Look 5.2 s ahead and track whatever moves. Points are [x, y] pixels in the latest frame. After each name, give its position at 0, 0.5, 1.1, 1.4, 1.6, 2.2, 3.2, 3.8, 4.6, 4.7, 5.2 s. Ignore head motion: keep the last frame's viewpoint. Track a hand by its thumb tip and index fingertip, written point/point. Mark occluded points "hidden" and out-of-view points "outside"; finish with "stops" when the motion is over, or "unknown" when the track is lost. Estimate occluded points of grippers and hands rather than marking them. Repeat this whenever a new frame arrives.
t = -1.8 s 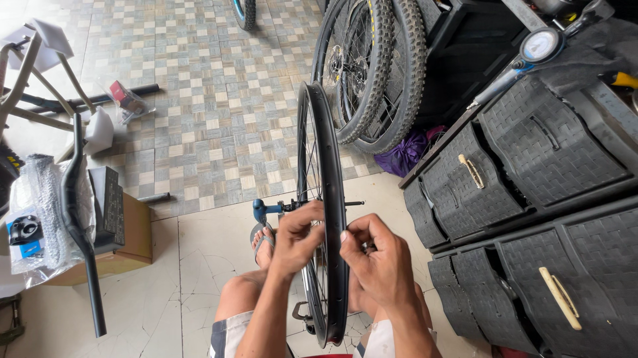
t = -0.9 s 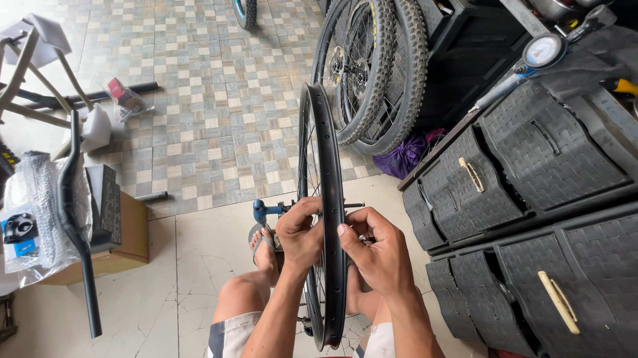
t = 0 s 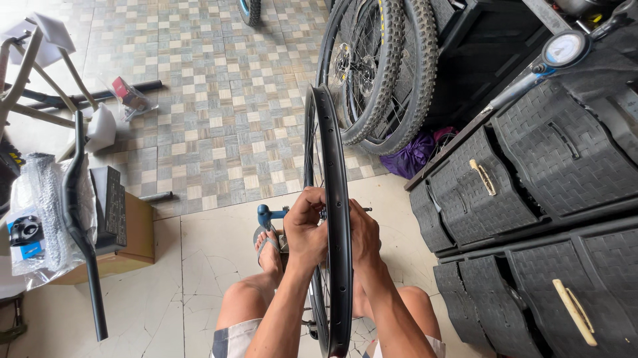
left hand: [340, 210]/[332, 201] [342, 217]/[338, 205] [341, 217]/[335, 206] [336, 221]/[337, 211] [341, 217]/[335, 208] [336, 221]/[337, 215] [343, 221]/[336, 215] [337, 236]/[336, 229] [341, 219]/[327, 207] [343, 225]/[329, 215] [342, 226]/[339, 218]
right hand: [337, 212]/[338, 202] [335, 214]/[337, 205] [338, 215]/[339, 206] [338, 216]/[339, 205] [337, 216]/[338, 203] [337, 217]/[339, 205] [339, 218]/[339, 205] [336, 226]/[339, 212] [368, 238]/[347, 237] [366, 238]/[356, 238] [352, 230]/[358, 239]

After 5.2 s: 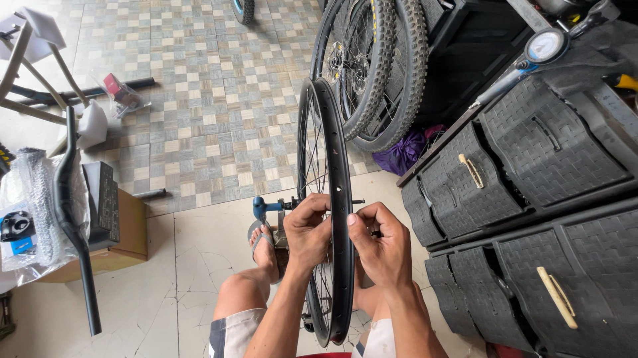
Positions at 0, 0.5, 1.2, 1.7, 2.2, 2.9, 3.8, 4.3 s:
small metal spoke wrench: [376, 234] [373, 233] [374, 235] [374, 236] [374, 237] [372, 240] [375, 254] hidden
left hand: [339, 215]/[337, 207] [346, 215]/[339, 207] [338, 220]/[341, 212] [340, 223]/[341, 213] [344, 222]/[341, 211] [339, 224]/[338, 217] [338, 237]/[341, 230] [336, 210]/[321, 200]
right hand: [349, 217]/[355, 227] [348, 219]/[354, 227] [349, 222]/[354, 231] [349, 223]/[355, 231] [348, 223]/[355, 232] [347, 227]/[354, 236] [348, 241]/[354, 250] [349, 253]/[346, 262]

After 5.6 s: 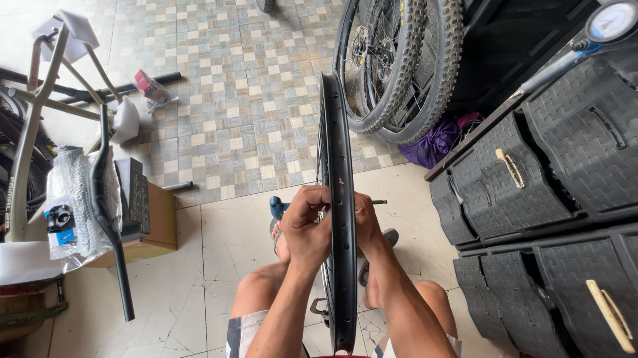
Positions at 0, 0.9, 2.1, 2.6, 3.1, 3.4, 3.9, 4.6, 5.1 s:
small metal spoke wrench: hidden hidden hidden hidden hidden hidden [359, 186] [323, 204] [325, 208]
left hand: [340, 204]/[333, 199] [338, 219]/[339, 210] [338, 224]/[338, 217] [337, 227]/[336, 221] [336, 226]/[332, 221] [338, 226]/[343, 215] [328, 207]/[326, 182] [327, 206]/[322, 185] [329, 219]/[330, 199]
right hand: [335, 203]/[332, 205] [337, 208]/[343, 212] [336, 214]/[338, 210] [334, 216]/[335, 212] [333, 218]/[333, 212] [332, 228]/[326, 208] [360, 190]/[354, 176] [338, 215]/[344, 213] [331, 214]/[336, 203]

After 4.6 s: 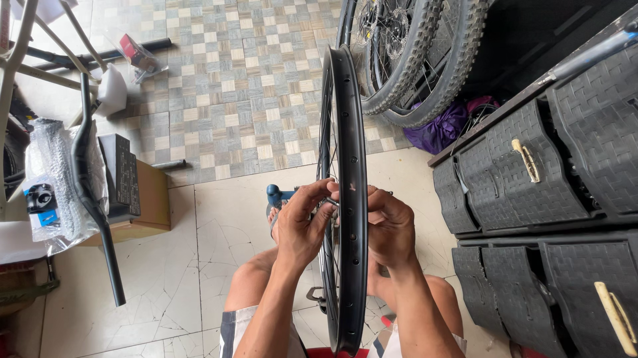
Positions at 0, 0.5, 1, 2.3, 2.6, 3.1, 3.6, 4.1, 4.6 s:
small metal spoke wrench: [330, 201] [332, 206] [330, 201] [329, 204] [333, 205] [330, 202] [331, 197] [330, 214] [327, 216]
left hand: [333, 202]/[329, 180] [336, 219]/[337, 196] [324, 197]/[340, 210] [321, 203]/[339, 195] [324, 206]/[340, 194] [320, 199]/[339, 191] [327, 190]/[342, 193] [322, 206]/[344, 211] [317, 220]/[337, 213]
right hand: [346, 216]/[353, 214] [339, 213]/[344, 202] [331, 234]/[334, 205] [325, 217]/[342, 194] [327, 217]/[345, 194] [331, 220]/[342, 196] [336, 217]/[342, 187] [331, 227]/[348, 207] [326, 229]/[347, 217]

